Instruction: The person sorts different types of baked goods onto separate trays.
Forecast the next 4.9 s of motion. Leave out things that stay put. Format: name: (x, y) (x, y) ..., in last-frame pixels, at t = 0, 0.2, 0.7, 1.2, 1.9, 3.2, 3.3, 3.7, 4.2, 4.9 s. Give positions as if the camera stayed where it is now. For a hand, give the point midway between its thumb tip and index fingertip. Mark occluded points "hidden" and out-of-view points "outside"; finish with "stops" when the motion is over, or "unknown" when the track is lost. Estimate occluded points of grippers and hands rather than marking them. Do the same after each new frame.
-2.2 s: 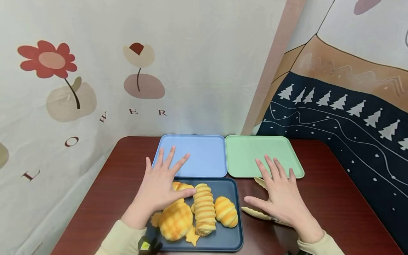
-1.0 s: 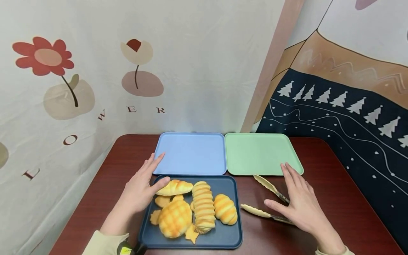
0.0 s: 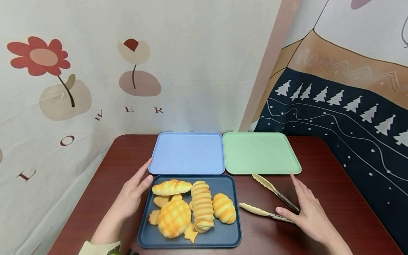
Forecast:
metal tongs with cream tips: (273, 203) (273, 203) (273, 203) (273, 203) (273, 202) (279, 199) (278, 199) (271, 203) (263, 211) (256, 215)
left hand: (146, 168) (143, 169) (140, 174) (140, 177) (142, 186) (144, 191) stops
right hand: (280, 190) (280, 192) (278, 199) (276, 201) (271, 206) (276, 204) (276, 204) (269, 207) (260, 214) (252, 220)

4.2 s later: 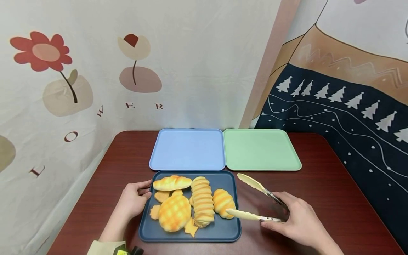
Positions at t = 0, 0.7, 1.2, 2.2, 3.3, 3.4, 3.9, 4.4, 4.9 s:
metal tongs with cream tips: (262, 205) (255, 209) (253, 210) (253, 209) (251, 189) (251, 187) (246, 178) (241, 168) (238, 163)
small round striped bread roll: (224, 203) (224, 203) (224, 203) (224, 201) (223, 180) (222, 178) (219, 169) (216, 161) (214, 157)
right hand: (260, 210) (252, 215) (251, 215) (251, 216) (251, 194) (250, 192) (243, 183) (238, 174) (234, 167)

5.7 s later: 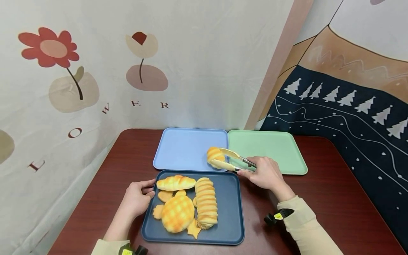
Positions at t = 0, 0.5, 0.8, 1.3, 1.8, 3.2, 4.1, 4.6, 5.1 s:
metal tongs with cream tips: (238, 163) (238, 163) (237, 163) (238, 163) (243, 168) (244, 195) (238, 212) stops
right hand: (236, 166) (235, 167) (235, 167) (237, 165) (240, 170) (242, 197) (235, 217) (235, 220) (237, 220)

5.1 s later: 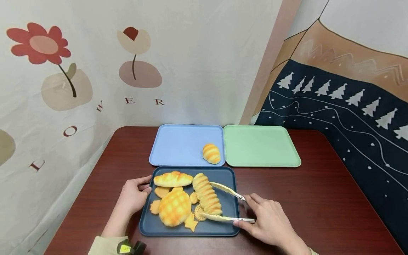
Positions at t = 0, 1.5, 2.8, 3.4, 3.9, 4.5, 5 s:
metal tongs with cream tips: (233, 207) (242, 194) (239, 171) (230, 165) (222, 160) (214, 156) (207, 154)
long ridged spiral bread: (207, 195) (213, 178) (209, 157) (199, 154) (193, 151) (187, 151) (180, 151)
right hand: (233, 213) (243, 200) (238, 175) (226, 169) (220, 162) (212, 158) (202, 155)

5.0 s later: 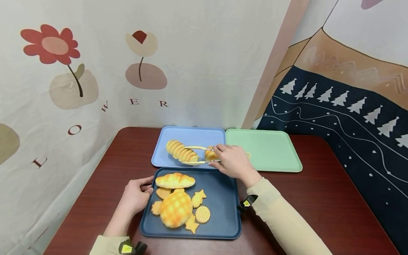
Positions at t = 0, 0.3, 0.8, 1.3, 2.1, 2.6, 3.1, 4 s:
metal tongs with cream tips: (209, 156) (206, 154) (205, 154) (207, 152) (216, 154) (219, 163) (219, 173) (211, 180)
right hand: (205, 157) (202, 156) (201, 154) (204, 153) (214, 155) (217, 165) (216, 176) (209, 183)

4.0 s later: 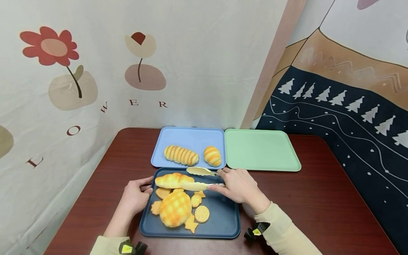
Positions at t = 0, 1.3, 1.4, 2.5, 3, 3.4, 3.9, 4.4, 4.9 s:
metal tongs with cream tips: (210, 180) (212, 172) (213, 170) (233, 141) stops
tapered golden croissant: (174, 181) (177, 172) (178, 168) (204, 135) (207, 135) stops
right hand: (208, 183) (211, 178) (212, 174) (230, 145) (232, 144) (235, 145) (235, 144) (234, 142) (233, 140)

